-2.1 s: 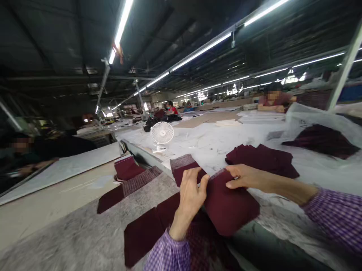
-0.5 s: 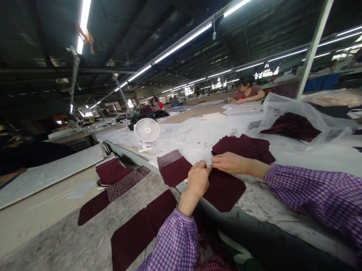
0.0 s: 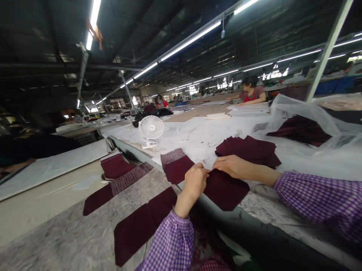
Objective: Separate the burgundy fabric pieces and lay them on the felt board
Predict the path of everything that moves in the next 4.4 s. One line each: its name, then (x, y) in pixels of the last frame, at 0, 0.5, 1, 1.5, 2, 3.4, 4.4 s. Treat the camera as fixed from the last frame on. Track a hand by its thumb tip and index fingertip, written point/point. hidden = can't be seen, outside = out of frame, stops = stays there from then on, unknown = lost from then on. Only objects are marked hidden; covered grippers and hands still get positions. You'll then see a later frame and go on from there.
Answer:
burgundy fabric piece: (177, 166) (177, 166) (177, 166) (177, 166) (177, 163) hidden (219, 188)
left hand: (208, 173)/(213, 175) (202, 177)/(206, 181) (192, 179)/(195, 181) (189, 182)/(194, 184) (184, 178)/(188, 174) unknown
right hand: (217, 168)/(214, 173) (218, 171)/(208, 177) (218, 171)/(202, 180) (218, 171)/(199, 182) (215, 170)/(208, 168) (187, 168)/(186, 168) (221, 172)/(211, 162)

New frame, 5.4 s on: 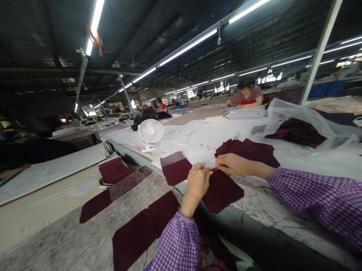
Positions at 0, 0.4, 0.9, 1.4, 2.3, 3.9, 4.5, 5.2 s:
burgundy fabric piece: (175, 168) (175, 168) (175, 168) (175, 168) (175, 168) (124, 185) (179, 178) (194, 186)
left hand: (210, 172)/(212, 171) (205, 172)/(213, 174) (206, 173)/(213, 173) (198, 176)/(202, 179) (186, 178)/(191, 178) (119, 176)/(122, 174) (156, 167)/(158, 164) (209, 202)/(211, 195)
right hand: (219, 167)/(221, 171) (220, 169)/(220, 173) (218, 169)/(215, 174) (219, 172)/(210, 175) (210, 173)/(194, 180) (186, 169)/(185, 169) (196, 149)/(189, 191) (200, 180)/(192, 163)

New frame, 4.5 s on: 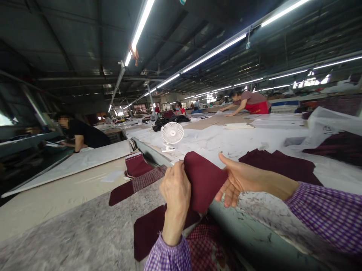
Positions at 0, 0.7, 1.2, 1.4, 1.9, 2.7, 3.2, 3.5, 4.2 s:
burgundy fabric piece: (203, 181) (218, 191) (243, 207) (246, 208) (247, 209) (247, 210) (248, 209) (245, 208) (243, 203)
left hand: (180, 166)/(181, 165) (234, 210)/(236, 203) (224, 179)/(226, 176) (229, 182)/(234, 183) (233, 182)/(235, 184) (230, 184)/(235, 187) (231, 185)/(235, 187) (222, 188)/(226, 189) (221, 185)/(222, 188)
right hand: (221, 154)/(211, 196) (222, 186)/(214, 168) (241, 190)/(236, 186) (242, 178)/(242, 182) (242, 180)/(243, 185) (244, 180)/(244, 186) (240, 182)/(235, 187) (243, 184)/(233, 186) (243, 183)/(224, 185)

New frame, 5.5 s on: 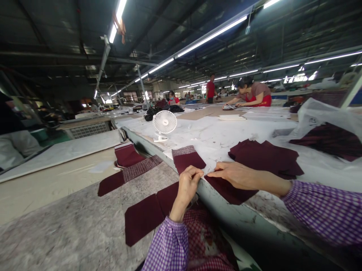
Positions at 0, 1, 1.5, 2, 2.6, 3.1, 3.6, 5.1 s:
burgundy fabric piece: (232, 188) (247, 162) (253, 152) (252, 152) (232, 156) (230, 172) (252, 150) hidden
burgundy fabric piece: (187, 159) (187, 159) (187, 159) (187, 159) (187, 159) (187, 159) (187, 159) (149, 165)
left hand: (201, 172)/(204, 175) (196, 172)/(196, 167) (187, 169)/(194, 168) (192, 163)/(194, 165) (198, 169)/(197, 164) (197, 171)/(204, 166) (196, 171)/(191, 163) (148, 153)/(152, 156)

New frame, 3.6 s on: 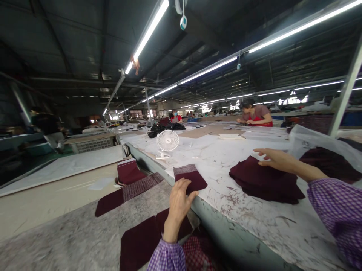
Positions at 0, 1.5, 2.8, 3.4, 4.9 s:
burgundy fabric piece: (190, 178) (152, 184) (235, 212) (234, 213) (230, 212)
left hand: (196, 191)/(192, 183) (152, 171)/(155, 175) (223, 191)/(228, 194) (220, 190)/(228, 192) (211, 192)/(214, 196)
right hand: (259, 161)/(253, 153) (199, 180)/(196, 180) (235, 186)/(235, 191) (233, 189)/(235, 193) (234, 192)/(222, 195)

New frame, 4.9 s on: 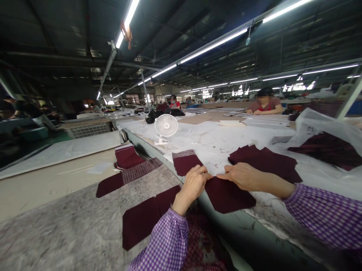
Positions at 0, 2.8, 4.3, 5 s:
burgundy fabric piece: (186, 162) (167, 162) (231, 194) (230, 193)
left hand: (210, 176)/(213, 179) (170, 164)/(170, 167) (220, 175)/(225, 174) (218, 174)/(227, 177)
right hand: (233, 176)/(221, 179) (195, 158)/(193, 159) (237, 168)/(232, 171) (233, 172)/(232, 177)

